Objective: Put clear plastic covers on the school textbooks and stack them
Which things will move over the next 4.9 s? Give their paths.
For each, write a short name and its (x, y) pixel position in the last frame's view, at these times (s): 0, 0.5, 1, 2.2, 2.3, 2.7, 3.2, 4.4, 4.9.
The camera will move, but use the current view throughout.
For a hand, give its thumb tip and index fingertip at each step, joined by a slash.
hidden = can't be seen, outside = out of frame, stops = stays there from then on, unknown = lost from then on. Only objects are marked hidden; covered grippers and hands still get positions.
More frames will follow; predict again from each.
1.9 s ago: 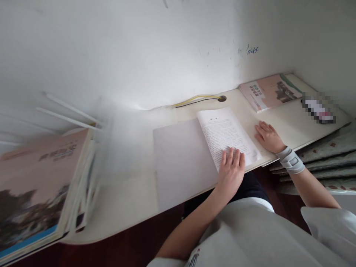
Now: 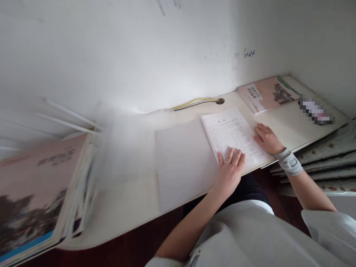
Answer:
white and green calligraphy textbook: (208, 154) (209, 154) (211, 152) (218, 150) (218, 150) (218, 150) (218, 150) (227, 143) (225, 136)
clear plastic book cover: (194, 158) (194, 158) (194, 158) (194, 158) (194, 158) (194, 158) (202, 157) (154, 173) (152, 165)
left hand: (238, 166)/(245, 156) (240, 165)/(249, 155) (237, 165)/(242, 151) (169, 158)/(164, 150) (154, 163)/(152, 159) (154, 167)/(152, 162) (163, 172)/(162, 174) (159, 158)/(167, 162) (134, 173)/(134, 178)
right hand: (255, 136)/(253, 128) (254, 137)/(253, 128) (255, 136)/(255, 126) (237, 154)/(233, 141) (226, 170)/(221, 155) (221, 179)/(219, 162) (219, 180)/(218, 162) (188, 162)/(193, 138) (222, 134)/(223, 137)

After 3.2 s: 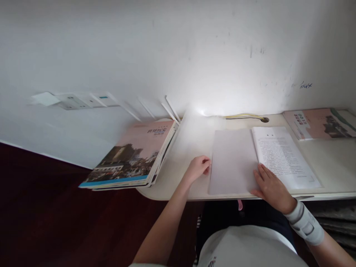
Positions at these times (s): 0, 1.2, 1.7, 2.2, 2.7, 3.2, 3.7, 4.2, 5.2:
white and green calligraphy textbook: (260, 159) (270, 157) (271, 150) (281, 158) (262, 166) (267, 165) (271, 161) (272, 159) (273, 155)
clear plastic book cover: (248, 161) (228, 157) (213, 154) (211, 160) (228, 157) stops
left hand: (211, 163)/(210, 164) (222, 149)/(226, 155) (197, 156)/(196, 159) (177, 157)/(175, 163) (245, 173)/(239, 160) (246, 175)/(238, 161) (261, 185)/(252, 163) (266, 193)/(255, 164) (277, 189)/(276, 175)
right hand: (252, 189)/(254, 172) (239, 160)/(242, 143) (274, 147)/(271, 150) (305, 150)/(302, 150) (284, 167)/(283, 154) (289, 166)/(286, 159) (294, 161)/(296, 151) (298, 160)/(297, 157) (298, 157)/(296, 154)

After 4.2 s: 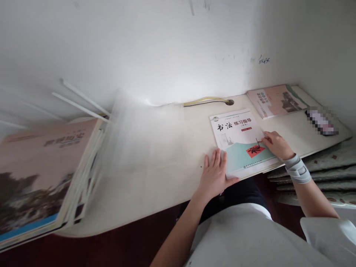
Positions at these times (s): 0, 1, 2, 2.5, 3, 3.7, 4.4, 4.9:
white and green calligraphy textbook: (241, 143) (242, 140) (243, 138) (240, 141) (235, 139) (237, 140) stops
left hand: (238, 179)/(225, 153) (248, 173)/(246, 159) (248, 167)/(247, 167) (224, 169)/(226, 160) (193, 167)/(188, 156) (195, 166)/(188, 156) (183, 166)/(186, 162) (196, 166)/(187, 155)
right hand: (264, 139)/(263, 137) (263, 137)/(262, 134) (275, 134)/(273, 130) (220, 148)/(220, 122) (198, 159)/(195, 142) (201, 157)/(202, 142) (202, 157)/(203, 142) (197, 163)/(196, 148)

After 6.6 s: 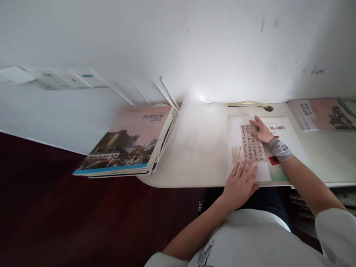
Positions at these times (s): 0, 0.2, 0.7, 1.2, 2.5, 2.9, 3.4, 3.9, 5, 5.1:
white and green calligraphy textbook: (267, 149) (267, 149) (267, 150) (266, 148) (261, 150) (259, 152) (261, 150) (261, 150) (256, 150) (257, 150)
left hand: (258, 185)/(256, 168) (260, 181)/(262, 169) (259, 181)/(263, 171) (252, 175)/(256, 166) (243, 186)/(246, 176) (242, 184)/(245, 177) (247, 176)/(252, 167) (244, 177)/(246, 165) (240, 176)/(243, 166) (238, 175)/(242, 166)
right hand: (250, 133)/(248, 122) (252, 134)/(249, 124) (250, 134)/(248, 122) (249, 132)/(249, 119) (242, 148)/(237, 143) (231, 162)/(224, 161) (246, 130)/(250, 119) (244, 134)/(247, 121) (241, 139)/(243, 125) (241, 140)/(243, 126)

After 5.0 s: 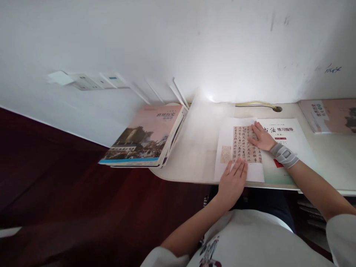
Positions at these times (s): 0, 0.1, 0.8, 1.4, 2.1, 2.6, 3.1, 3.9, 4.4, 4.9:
white and green calligraphy textbook: (263, 150) (263, 150) (261, 150) (261, 151) (261, 151) (265, 151) (286, 151) (277, 157) (276, 158) (272, 156)
clear plastic book cover: (235, 148) (235, 148) (235, 148) (235, 148) (236, 151) (265, 150) (294, 148) (278, 157) (278, 156) (273, 154)
left hand: (244, 174)/(248, 165) (243, 174)/(247, 165) (235, 176)/(241, 167) (253, 180)/(258, 171) (203, 156)/(202, 152) unknown
right hand: (247, 139)/(250, 125) (247, 139)/(250, 125) (247, 138)/(248, 125) (244, 142)/(246, 129) (247, 138)/(248, 126) (252, 138)/(253, 125) (343, 139)/(312, 131) (309, 155)/(315, 143) (299, 141)/(311, 125) (302, 151)/(303, 142)

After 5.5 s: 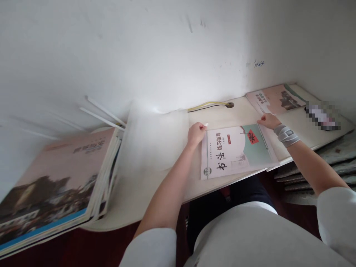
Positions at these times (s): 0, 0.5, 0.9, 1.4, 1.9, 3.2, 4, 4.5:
white and green calligraphy textbook: (236, 151) (236, 151) (236, 151) (236, 151) (230, 150) (228, 149) (233, 149) (232, 151)
clear plastic book cover: (238, 146) (236, 146) (232, 146) (234, 147) (231, 149) (229, 148) (235, 149) (234, 150)
left hand: (205, 128)/(205, 130) (200, 129)/(201, 131) (196, 129)/(197, 128) (236, 138)/(227, 131) (225, 138)/(221, 130) (199, 131)/(195, 125) (200, 135)/(196, 133) (211, 137)/(211, 133)
right hand: (257, 121)/(261, 122) (255, 121)/(254, 120) (251, 118)/(250, 117) (251, 117)/(249, 114) (225, 133)/(224, 130) (226, 125)/(225, 124) (247, 120)/(252, 120) (260, 127)/(261, 130)

